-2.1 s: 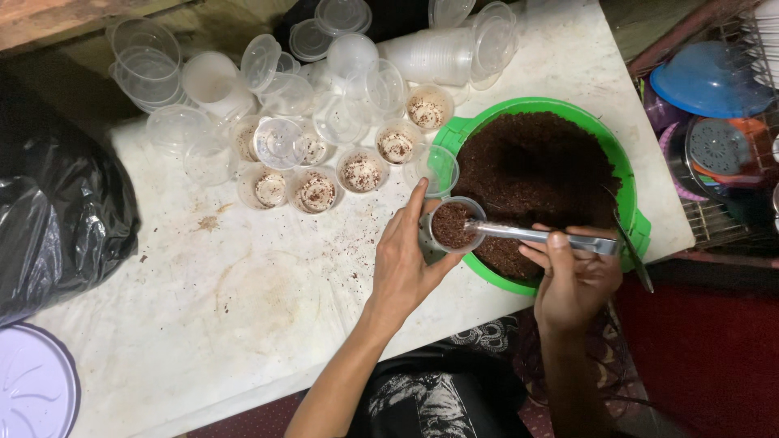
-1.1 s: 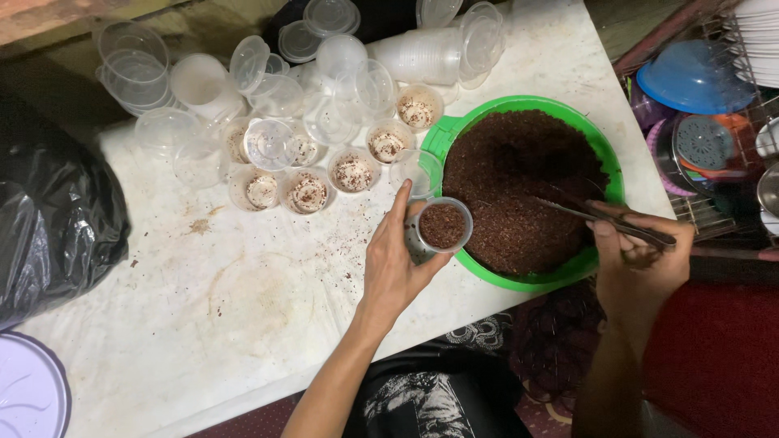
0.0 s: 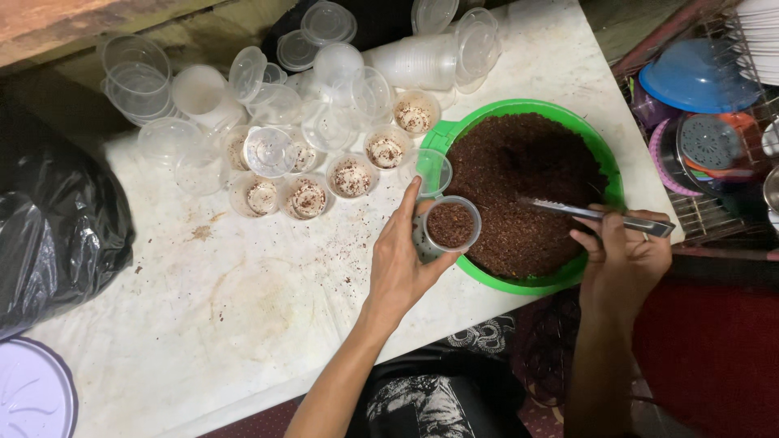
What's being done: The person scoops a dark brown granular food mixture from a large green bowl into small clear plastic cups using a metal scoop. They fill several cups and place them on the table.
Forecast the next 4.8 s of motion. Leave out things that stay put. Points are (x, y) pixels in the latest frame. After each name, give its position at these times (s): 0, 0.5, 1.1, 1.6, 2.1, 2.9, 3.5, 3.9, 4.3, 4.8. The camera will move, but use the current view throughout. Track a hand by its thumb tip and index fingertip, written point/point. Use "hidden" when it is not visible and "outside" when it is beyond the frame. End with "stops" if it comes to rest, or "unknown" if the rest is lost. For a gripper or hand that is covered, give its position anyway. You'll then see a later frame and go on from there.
small clear plastic cup with hinged lid and brown filling: (449, 225) (451, 225) (441, 228) (415, 236) (406, 242) (394, 248) (413, 235) (430, 229) (442, 226) (446, 228)
metal tongs: (596, 215) (524, 243) (528, 244) (513, 246) (492, 248) (492, 253) (580, 215) (581, 214) (593, 210) (539, 232)
left hand: (464, 246)/(415, 180) (471, 247)/(417, 175) (461, 250)/(411, 206) (433, 260)/(391, 260) (433, 258)/(373, 235) (415, 266)/(359, 239) (435, 255)/(379, 226) (449, 251)/(395, 219) (462, 249)/(408, 212) (466, 252)/(415, 210)
right hand: (611, 213)/(626, 212) (530, 244)/(551, 238) (538, 248)/(559, 246) (527, 246)/(545, 241) (499, 252)/(521, 245) (497, 259)/(524, 252) (582, 211)/(614, 212) (582, 209)/(608, 216) (604, 204)/(621, 209) (547, 231)/(570, 231)

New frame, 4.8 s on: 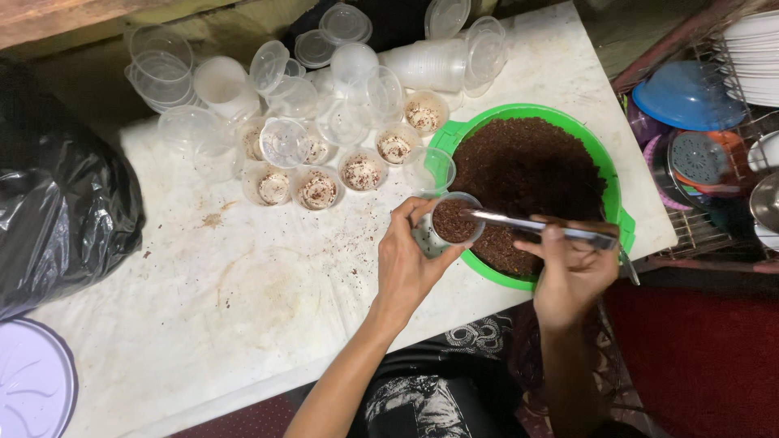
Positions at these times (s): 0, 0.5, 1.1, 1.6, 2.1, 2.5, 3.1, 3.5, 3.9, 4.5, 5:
small clear plastic cup with hinged lid and brown filling: (453, 221) (426, 230) (409, 234) (423, 232) (430, 233) (417, 235) (396, 242) (363, 252) (303, 272) (281, 279) (288, 279)
metal tongs: (542, 227) (524, 233) (555, 224) (583, 221) (512, 238) (514, 232) (482, 223) (444, 234) (371, 270) (333, 287) (329, 285)
left hand: (471, 245)/(424, 203) (446, 250)/(399, 212) (428, 254)/(379, 218) (442, 253)/(395, 214) (447, 258)/(402, 217) (436, 258)/(388, 221) (418, 263)/(368, 231) (386, 270)/(332, 242) (326, 285)/(269, 268) (304, 288)/(242, 265) (305, 297)/(232, 252)
right hand: (550, 226)/(571, 227) (536, 233)/(555, 230) (550, 220)/(573, 223) (590, 215)/(612, 220) (513, 237)/(535, 234) (533, 232)/(545, 230) (501, 220)/(504, 223) (461, 230)/(468, 238) (373, 281)/(385, 265) (346, 293)/(323, 278) (338, 288)/(316, 280)

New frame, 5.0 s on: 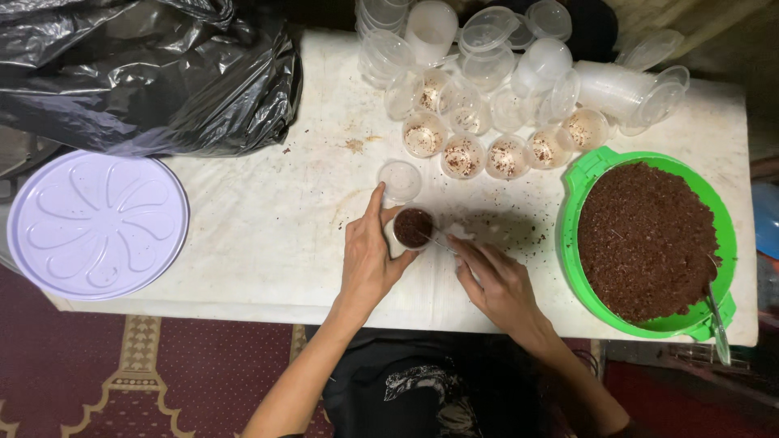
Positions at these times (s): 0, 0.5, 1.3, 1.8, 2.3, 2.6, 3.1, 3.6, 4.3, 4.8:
small clear plastic cup with hinged lid and brown filling: (413, 229) (411, 232) (414, 234) (413, 236) (411, 235) (412, 234) (412, 230) (402, 240) (421, 254) (423, 253)
metal tongs: (455, 249) (451, 249) (450, 251) (454, 256) (456, 255) (457, 255) (454, 252) (447, 261) (463, 274) (471, 271)
left hand: (415, 251)/(379, 183) (412, 256)/(388, 180) (425, 259)/(386, 189) (428, 260)/(388, 195) (417, 258)/(387, 188) (428, 274)/(381, 185) (431, 269)/(389, 187) (401, 268)/(383, 189) (425, 280)/(411, 205) (446, 283)/(401, 210)
right hand: (461, 255)/(447, 240) (459, 255)/(443, 244) (457, 258)/(444, 245) (458, 262)/(445, 244) (465, 262)/(452, 245) (464, 261)/(452, 246) (459, 260)/(445, 247) (458, 266)/(444, 256) (472, 279)/(457, 268) (479, 279)/(468, 261)

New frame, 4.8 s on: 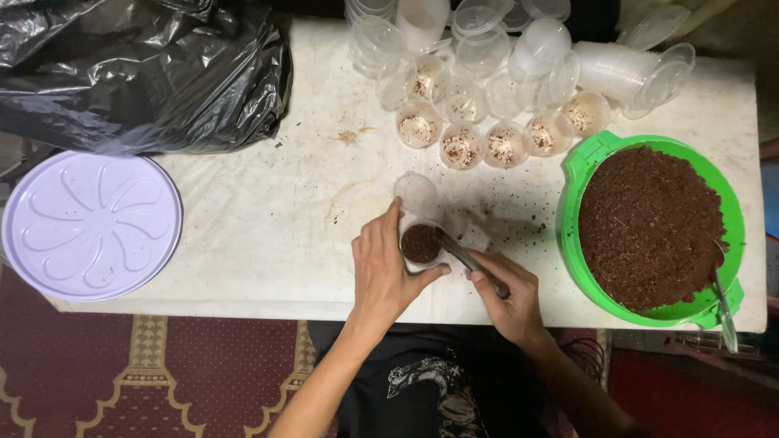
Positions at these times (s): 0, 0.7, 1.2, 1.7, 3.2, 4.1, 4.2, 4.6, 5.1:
small clear plastic cup with hinged lid and brown filling: (421, 243) (426, 244) (423, 239) (425, 240) (437, 237) stops
metal tongs: (470, 262) (466, 269) (469, 256) (466, 254) (613, 284) stops
left hand: (445, 273)/(397, 200) (439, 270)/(394, 201) (440, 274)/(391, 200) (434, 266)/(387, 199) (589, 278)/(583, 218) (607, 282)/(605, 217) (616, 284)/(612, 222) (675, 298)/(678, 239) (695, 303)/(705, 250)
right hand: (478, 269)/(466, 251) (470, 272)/(460, 261) (480, 272)/(465, 250) (482, 271)/(471, 244) (612, 294)/(627, 287) (606, 292)/(638, 288) (603, 294)/(635, 290) (706, 329)/(737, 334) (723, 332)/(729, 333)

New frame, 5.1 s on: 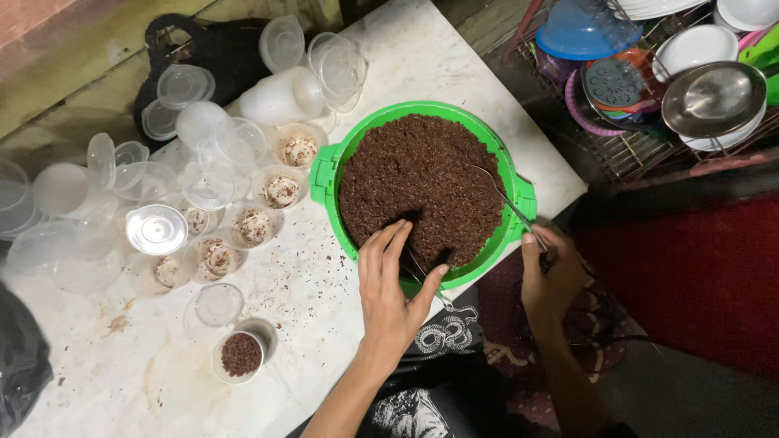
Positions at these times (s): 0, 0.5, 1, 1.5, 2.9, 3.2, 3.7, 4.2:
metal spoon: (512, 208) (497, 185) (458, 197) (481, 199) (522, 206) (518, 221) (475, 216) (509, 185)
left hand: (447, 265)/(411, 223) (408, 269)/(364, 230) (369, 272)/(319, 238) (357, 271)/(315, 235) (344, 274)/(330, 240) stops
right hand: (528, 236)/(538, 229) (514, 212)/(511, 195) (480, 214)/(471, 203) (506, 219)/(501, 211) (556, 214)/(552, 215) (539, 220)/(540, 218) (492, 231)/(484, 223) (544, 202)/(537, 196)

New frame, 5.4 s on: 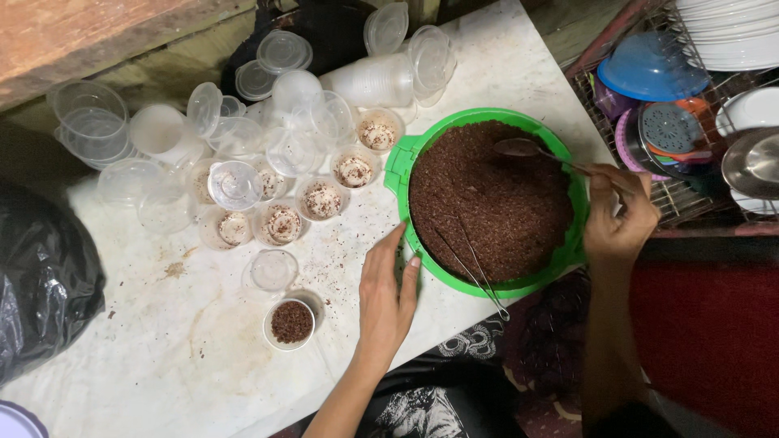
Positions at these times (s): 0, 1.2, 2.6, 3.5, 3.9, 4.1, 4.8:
metal spoon: (557, 159) (560, 205) (520, 200) (556, 213) (541, 216) (538, 216) (527, 214)
left hand: (416, 259)/(406, 222) (424, 264)/(403, 225) (420, 271)/(388, 229) (406, 275)/(355, 234) (410, 277)/(363, 234) (412, 275)/(367, 232) (414, 276)/(373, 234)
right hand: (592, 169)/(587, 166) (579, 198)/(562, 196) (539, 216)/(533, 210) (586, 211)/(578, 211) (569, 235)/(560, 226) (558, 229)/(554, 222) (552, 229)/(546, 222)

